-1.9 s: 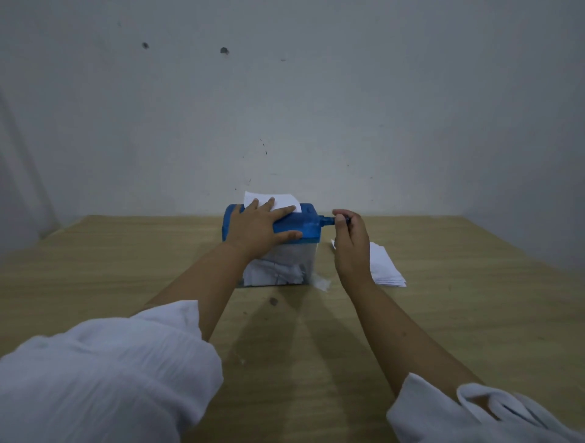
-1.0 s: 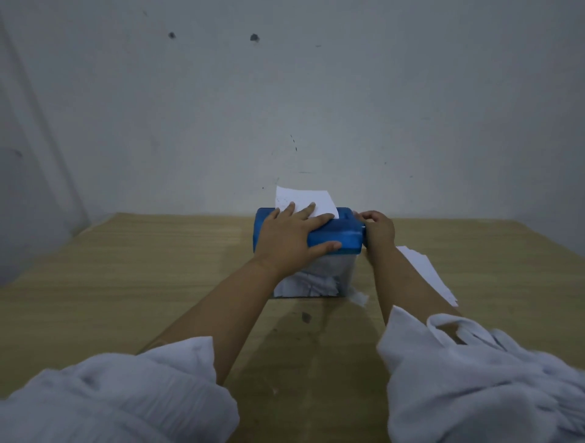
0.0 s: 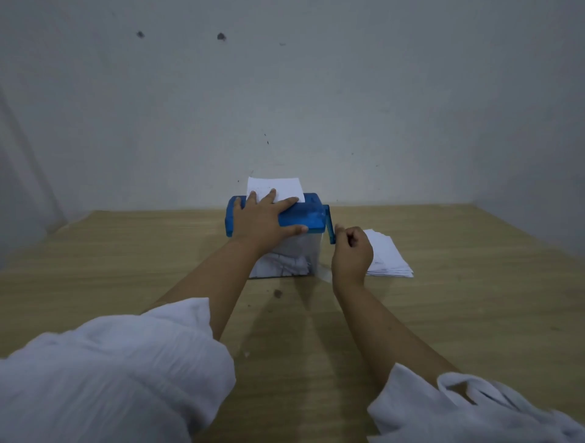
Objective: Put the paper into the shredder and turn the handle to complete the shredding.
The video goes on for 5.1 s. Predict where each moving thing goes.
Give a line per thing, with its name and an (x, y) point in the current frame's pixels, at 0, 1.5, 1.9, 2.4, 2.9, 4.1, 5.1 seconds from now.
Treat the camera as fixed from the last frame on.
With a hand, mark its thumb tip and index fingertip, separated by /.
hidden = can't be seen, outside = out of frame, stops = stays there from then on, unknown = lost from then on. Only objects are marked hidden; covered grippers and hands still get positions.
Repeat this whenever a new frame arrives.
blue shredder crank handle: (330, 227) (326, 189) (327, 214) (328, 224) (333, 202) (327, 223) (325, 198)
right hand: (341, 225)/(341, 243) (331, 168)/(328, 171) (323, 222)/(323, 226) (335, 223)/(342, 238) (342, 193)/(339, 195) (331, 227)/(329, 244) (325, 183)/(326, 188)

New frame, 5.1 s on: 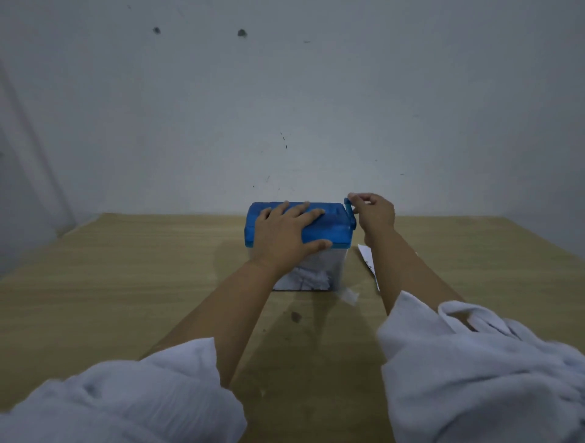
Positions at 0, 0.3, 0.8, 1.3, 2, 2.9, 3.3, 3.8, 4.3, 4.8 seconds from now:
blue shredder crank handle: (350, 211) (349, 232) (351, 243) stops
white paper sheet with printed box: (368, 259) (368, 259) (368, 259) (402, 266) (408, 258) (317, 196) (295, 172) (294, 176) stops
left hand: (329, 236)/(322, 203) (326, 236)/(318, 205) (391, 304)/(384, 261) (403, 303)/(389, 276) (403, 301)/(388, 272) (290, 200)/(296, 192) (271, 178)/(278, 169) (274, 188)/(280, 179) (267, 190)/(270, 182) (322, 216)/(316, 182)
right hand: (349, 194)/(350, 199) (348, 236)/(348, 245) (403, 261)/(400, 254) (398, 268)/(421, 266) (429, 260)/(428, 260) (338, 205)/(346, 186) (325, 181)/(317, 171) (326, 189)/(320, 179) (324, 192)/(319, 181) (328, 194)/(321, 181)

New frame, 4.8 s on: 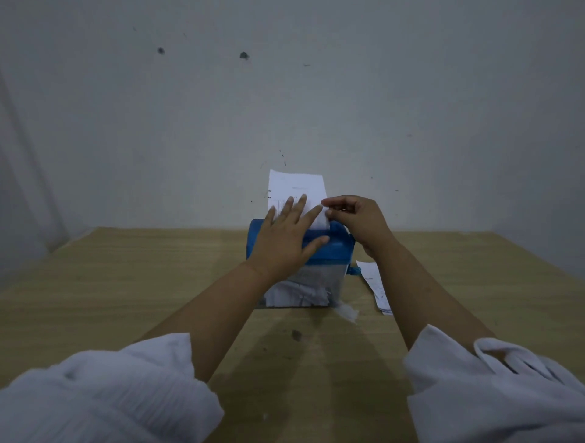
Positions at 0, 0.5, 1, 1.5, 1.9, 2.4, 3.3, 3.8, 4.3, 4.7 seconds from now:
blue shredder crank handle: (352, 263) (352, 263) (353, 264) (359, 267) (365, 251) (355, 222) (351, 251) (353, 264) (363, 236) (353, 228)
white paper sheet with printed box: (297, 197) (304, 223) (308, 234) (311, 235) (310, 233) (300, 226) (295, 221) (303, 227) (308, 226) (304, 224)
left hand: (324, 235)/(318, 201) (332, 251)/(317, 215) (335, 262)/(316, 221) (335, 261)/(322, 224) (333, 262)/(325, 225) (333, 256)/(326, 224) (335, 263)/(324, 221) (335, 260)/(325, 224) stops
right hand: (330, 212)/(323, 200) (347, 220)/(334, 214) (361, 256)/(349, 275) (372, 278)/(364, 276) (381, 246)/(375, 247) (365, 192)/(356, 200) (348, 261)/(349, 270) (361, 267)/(364, 290) (381, 204)/(377, 230) (357, 189)/(360, 218)

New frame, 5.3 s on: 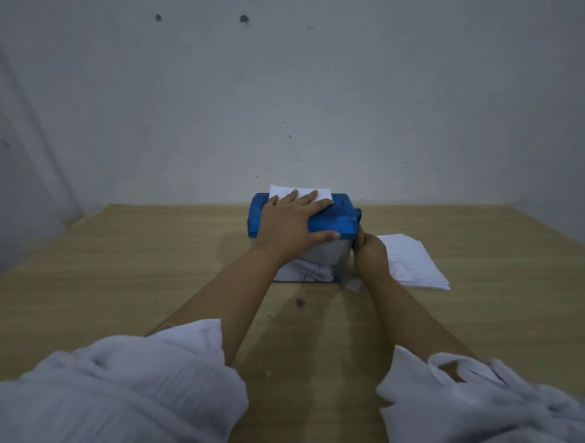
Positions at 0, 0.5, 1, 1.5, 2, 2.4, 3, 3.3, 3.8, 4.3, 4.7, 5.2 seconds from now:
blue shredder crank handle: (357, 224) (361, 235) (368, 213) (362, 189) (360, 214) (358, 222) (364, 211) (359, 222) (364, 228) stops
white paper sheet with writing: (408, 260) (408, 260) (408, 260) (408, 260) (408, 260) (408, 260) (408, 260) (408, 260) (408, 260) (483, 245) (499, 248) (516, 247)
left hand: (339, 230)/(330, 195) (340, 231)/(330, 195) (340, 229)/(332, 196) (341, 224)/(333, 191) (340, 223)/(332, 190) (340, 221)/(330, 189) (339, 219)/(329, 187) (338, 218)/(328, 187) (399, 266)/(404, 250) (417, 288)/(404, 265) (419, 292)/(403, 266) (420, 293)/(403, 263)
right hand: (357, 225)/(348, 251) (369, 235)/(361, 264) (397, 181)/(380, 217) (373, 140)/(374, 179) (354, 222)/(351, 224) (363, 221)/(357, 251) (378, 190)/(373, 226) (367, 218)/(365, 247) (421, 248)/(420, 254) (421, 259)/(434, 254) (431, 256)/(433, 250) (434, 254)/(446, 236)

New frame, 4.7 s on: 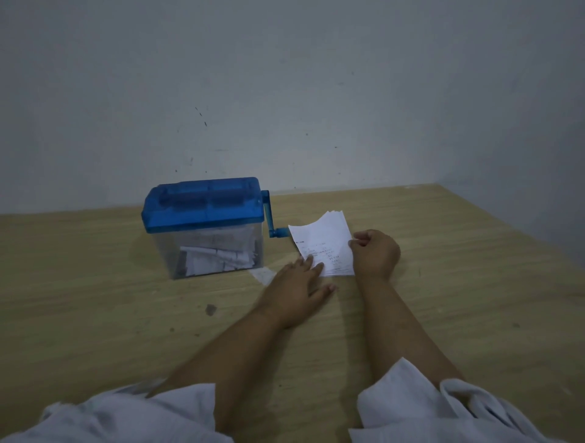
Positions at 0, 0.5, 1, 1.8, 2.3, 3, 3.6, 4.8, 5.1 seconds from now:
blue shredder crank handle: (270, 217) (270, 217) (270, 217) (270, 217) (270, 217) (270, 217) (270, 217) (267, 197) (268, 186)
white paper sheet with writing: (324, 244) (324, 243) (330, 230) (164, 154) (148, 134) (144, 161) (132, 155) (137, 203) (119, 189)
left hand: (335, 281)/(324, 255) (336, 283)/(323, 253) (328, 267)/(327, 246) (194, 173)/(198, 162) (183, 169)/(184, 159) (179, 183)/(183, 174) (195, 192)/(184, 164) (236, 232)/(225, 191) (236, 232)/(223, 195)
right hand: (353, 241)/(356, 235) (356, 239)/(367, 220) (362, 234)/(361, 227) (250, 171)/(244, 165) (233, 163)/(229, 153) (233, 178)/(232, 185) (228, 187)/(232, 192) (273, 180)/(272, 176) (265, 159)/(265, 160)

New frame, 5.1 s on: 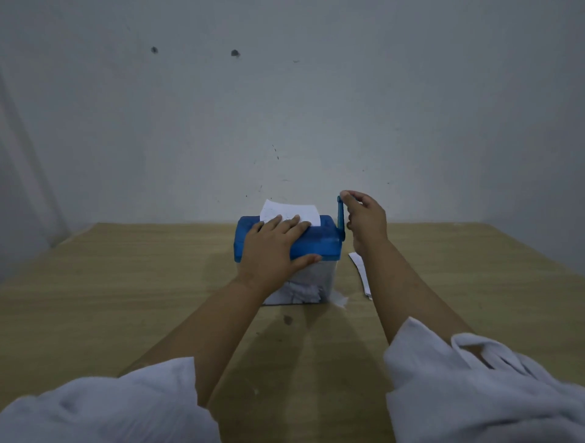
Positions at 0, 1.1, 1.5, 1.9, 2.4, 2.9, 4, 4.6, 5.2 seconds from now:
blue shredder crank handle: (341, 216) (343, 256) (350, 246) (348, 242) (347, 229) (350, 232) (340, 231) (339, 248) (348, 240)
right hand: (342, 193)/(341, 193) (349, 261)/(349, 274) (362, 246)/(358, 245) (363, 242)/(359, 229) (361, 215)/(356, 205) (354, 229)/(341, 223) (337, 230)/(332, 237) (346, 250)/(337, 272) (357, 218)/(356, 255)

